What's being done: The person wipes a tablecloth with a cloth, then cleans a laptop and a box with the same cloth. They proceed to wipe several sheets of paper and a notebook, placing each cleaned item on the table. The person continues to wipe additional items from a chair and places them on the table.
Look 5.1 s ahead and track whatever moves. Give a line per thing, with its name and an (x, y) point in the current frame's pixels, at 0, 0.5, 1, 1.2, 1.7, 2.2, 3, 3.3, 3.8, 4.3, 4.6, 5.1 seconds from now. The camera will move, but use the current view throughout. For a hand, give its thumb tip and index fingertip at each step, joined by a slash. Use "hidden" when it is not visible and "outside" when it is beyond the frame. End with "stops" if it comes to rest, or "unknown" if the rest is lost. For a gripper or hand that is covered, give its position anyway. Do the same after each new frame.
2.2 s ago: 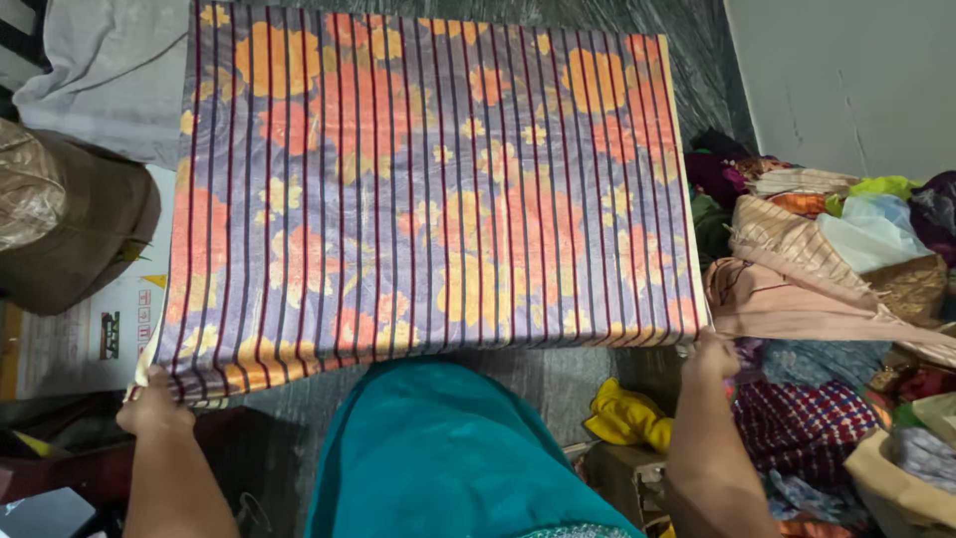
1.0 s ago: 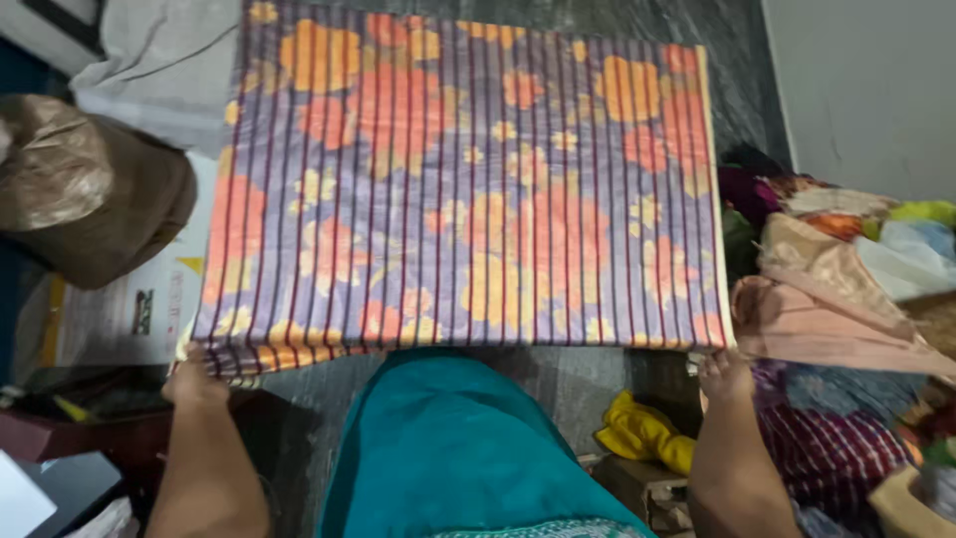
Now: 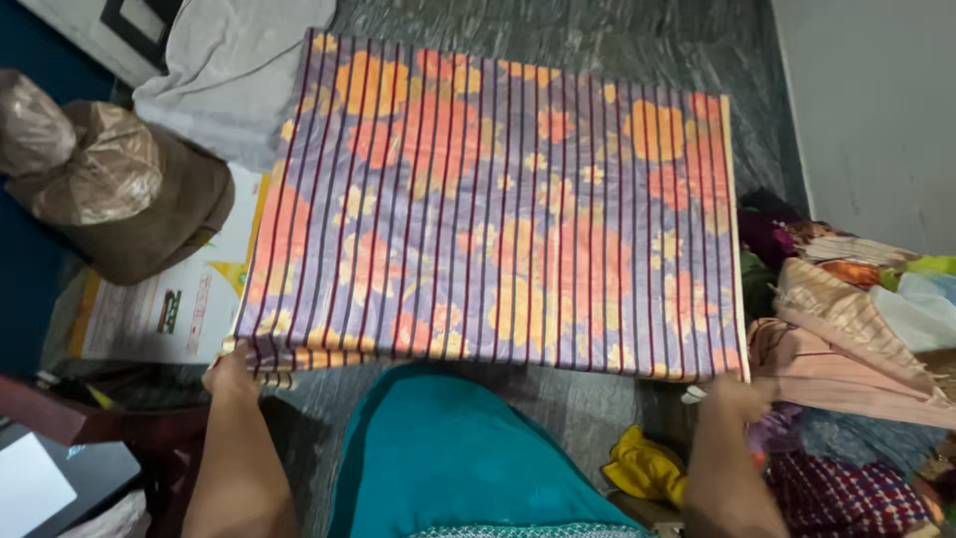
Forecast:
striped floral tablecloth: (500, 212) (490, 206) (490, 206) (490, 206) (490, 206) (490, 206) (485, 205) (491, 204) (490, 196) (500, 184) stops
left hand: (242, 338)/(225, 345) (357, 295)/(326, 258) (320, 259)/(278, 226) (335, 244)/(303, 203) (422, 217)/(402, 174) (493, 216)/(482, 176) (573, 192)/(570, 155) (573, 192)/(567, 158) (576, 189)/(575, 156) (575, 192)/(572, 159) (573, 201)/(569, 160) (403, 165)/(384, 131)
right hand: (742, 361)/(752, 371) (562, 306)/(593, 278) (566, 284)/(606, 277) (485, 266)/(525, 241) (523, 236)/(563, 228) (628, 195)/(663, 182) (722, 162)/(721, 167) (725, 164)/(724, 169) (721, 162)/(728, 166) (679, 117)/(704, 104) (664, 162)/(690, 149) (662, 236)/(694, 239)

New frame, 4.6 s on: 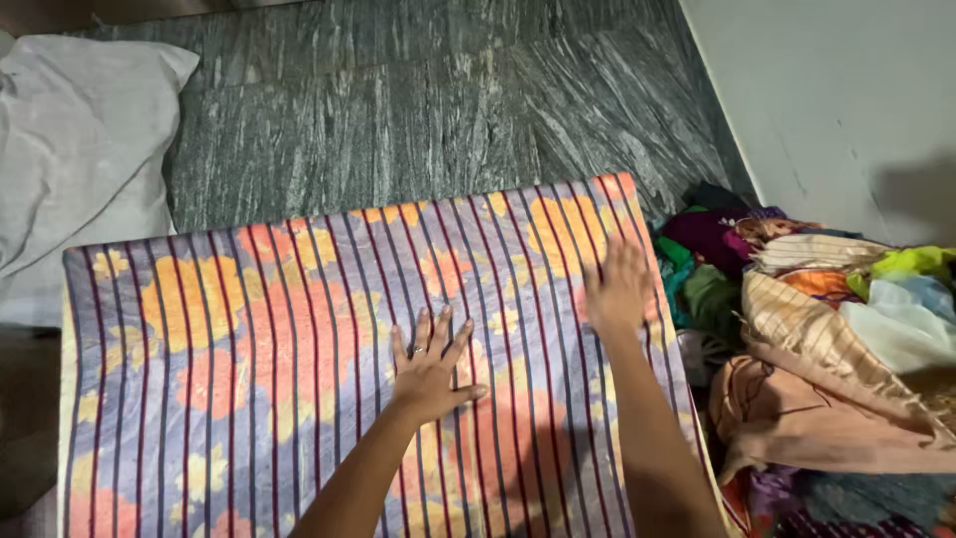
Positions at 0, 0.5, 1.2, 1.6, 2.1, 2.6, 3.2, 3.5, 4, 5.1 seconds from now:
striped floral tablecloth: (381, 389) (381, 389) (341, 409) (353, 399) (335, 412) (335, 412) (380, 385) (404, 376) (366, 455) (375, 426)
left hand: (485, 392)/(467, 325) (251, 402)/(212, 364) (75, 362)/(72, 361) (83, 351)/(101, 365) (121, 308)/(94, 291) (148, 303)/(110, 272) (138, 295)/(145, 296) (115, 400)/(145, 425) outside outside
right hand: (590, 268)/(618, 240) (611, 384)/(651, 371) (318, 458)/(336, 408) (320, 458)/(339, 410) (319, 463)/(334, 414) (326, 456)/(342, 412) (319, 464)/(332, 419) (317, 463)/(333, 415) (323, 497)/(344, 451) outside

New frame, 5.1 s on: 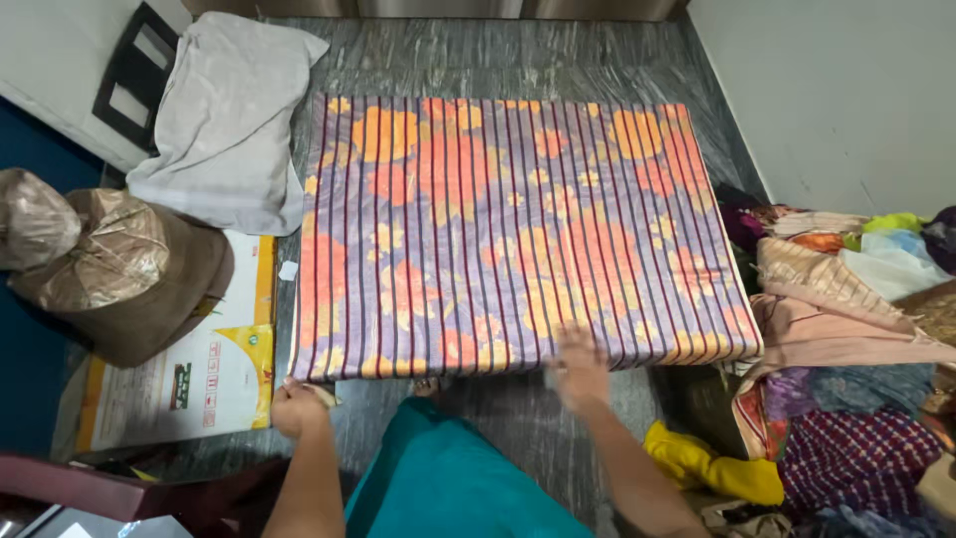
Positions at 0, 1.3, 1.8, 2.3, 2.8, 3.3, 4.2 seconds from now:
striped floral tablecloth: (515, 227) (503, 246) (512, 224) stops
left hand: (287, 375)/(298, 386) (354, 366)/(303, 321) (360, 359)/(314, 336) (359, 357)/(326, 346) (504, 335)/(479, 297) (350, 328)/(288, 332) (406, 221)/(392, 193)
right hand: (547, 360)/(561, 326) (625, 305)/(663, 295) (768, 325)/(781, 350) (763, 315)/(788, 326) (593, 305)/(599, 274) (752, 305)/(788, 326) (535, 290)/(539, 257)

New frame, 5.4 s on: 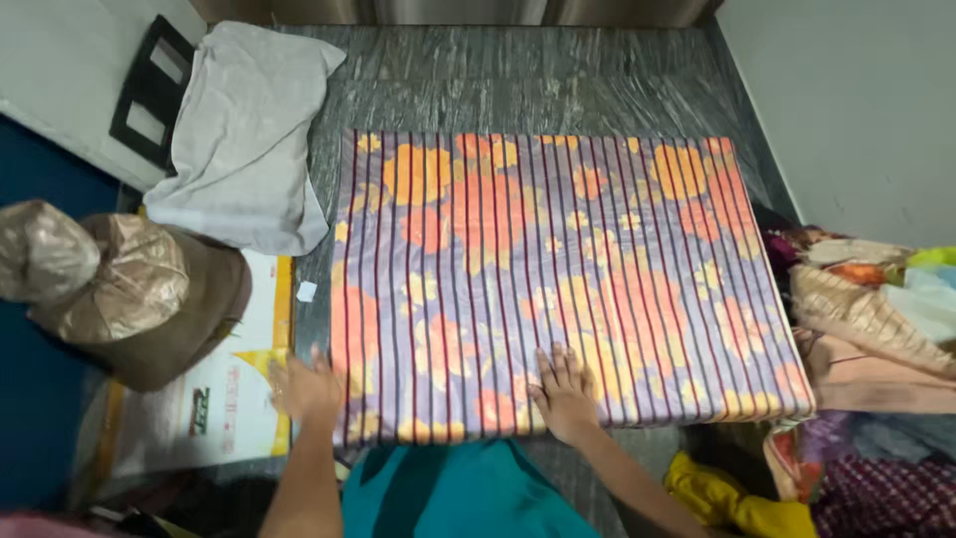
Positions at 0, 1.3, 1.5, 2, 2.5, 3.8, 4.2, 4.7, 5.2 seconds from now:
left hand: (322, 349)/(286, 348) (345, 207)/(339, 206) (370, 206)/(364, 194) (358, 262)/(355, 257) (306, 416)/(323, 442) outside outside outside outside
right hand: (531, 387)/(542, 352) (462, 363)/(484, 326) (477, 351)/(477, 309) (446, 264)/(442, 261) (380, 394)/(376, 399) outside outside outside outside

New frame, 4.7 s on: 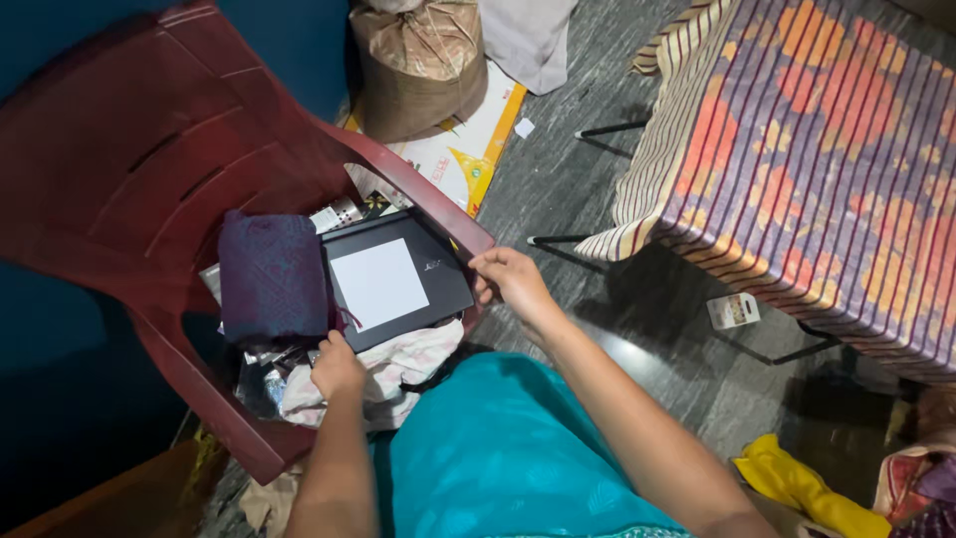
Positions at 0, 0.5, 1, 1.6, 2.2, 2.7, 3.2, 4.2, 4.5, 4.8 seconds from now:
white wiping cloth: (373, 374) (413, 355) (478, 357) (486, 361) (437, 354) (413, 357) (450, 389) (448, 347) (455, 355) (469, 375)
black Acer laptop: (379, 284) (379, 284) (379, 284) (379, 284) (379, 284) (379, 284) (390, 291) (377, 279) (365, 285) (351, 322)
dark purple folded fabric: (273, 278) (273, 278) (273, 278) (264, 266) (138, 477) (239, 480) (239, 480) hidden hidden hidden
left hand: (349, 358)/(337, 343) (390, 309)/(389, 313) (358, 297)/(304, 262) (269, 322)/(218, 281) (160, 515)/(105, 509) (345, 319)/(320, 304) (358, 321)/(300, 326) (309, 308)/(301, 337) (291, 321)/(284, 350) (266, 369)/(264, 401)
right hand: (481, 264)/(473, 266) (449, 314)/(444, 283) (487, 313)/(484, 324) (492, 321)/(485, 330) (413, 302)/(416, 300) (411, 305)/(408, 306) (449, 343)/(448, 345) (446, 282)/(456, 292) (448, 302)/(467, 291) (446, 343)/(454, 322)

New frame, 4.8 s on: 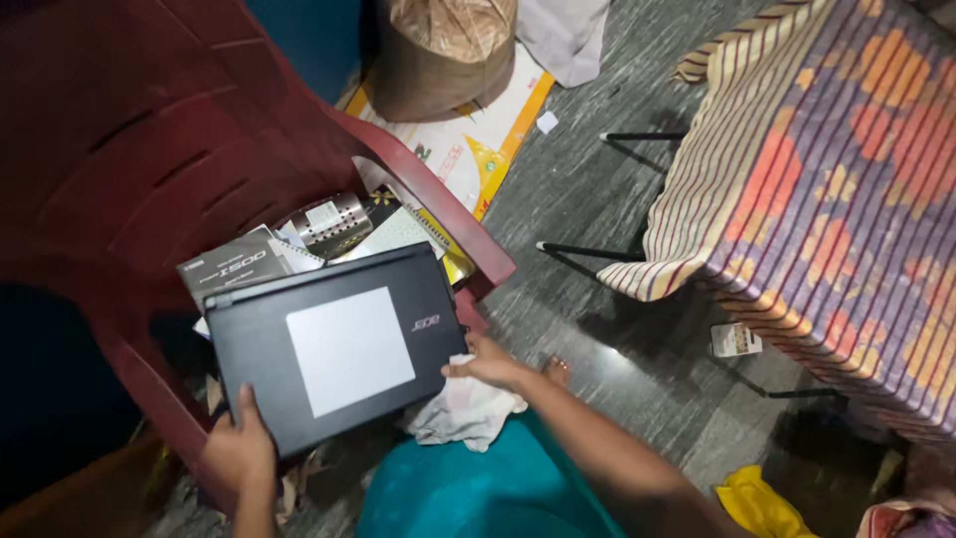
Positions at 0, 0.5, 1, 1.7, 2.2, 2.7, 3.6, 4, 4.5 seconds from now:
white wiping cloth: (466, 411) (577, 476) (685, 520) (745, 509) (802, 456) (836, 450) (872, 410) (789, 316) (739, 291)
black Acer laptop: (344, 350) (440, 404) (572, 413) (764, 372) (837, 324) (825, 315) (796, 305) (826, 298) (826, 298)
left hand: (247, 385)/(244, 416) (305, 422)/(305, 436) (436, 421)/(411, 416) (660, 331)/(605, 332) (739, 282)/(678, 294) (729, 275)/(675, 290) (720, 275)/(666, 281) (769, 292)/(768, 283) (670, 268)/(665, 253)
right hand: (445, 372)/(456, 345) (550, 445)/(554, 387) (680, 468)/(682, 426) (819, 471)/(823, 444) (882, 424)/(885, 399) (877, 409)/(876, 383) (921, 338)/(895, 316) (764, 335)/(811, 273) (763, 245)/(761, 209)

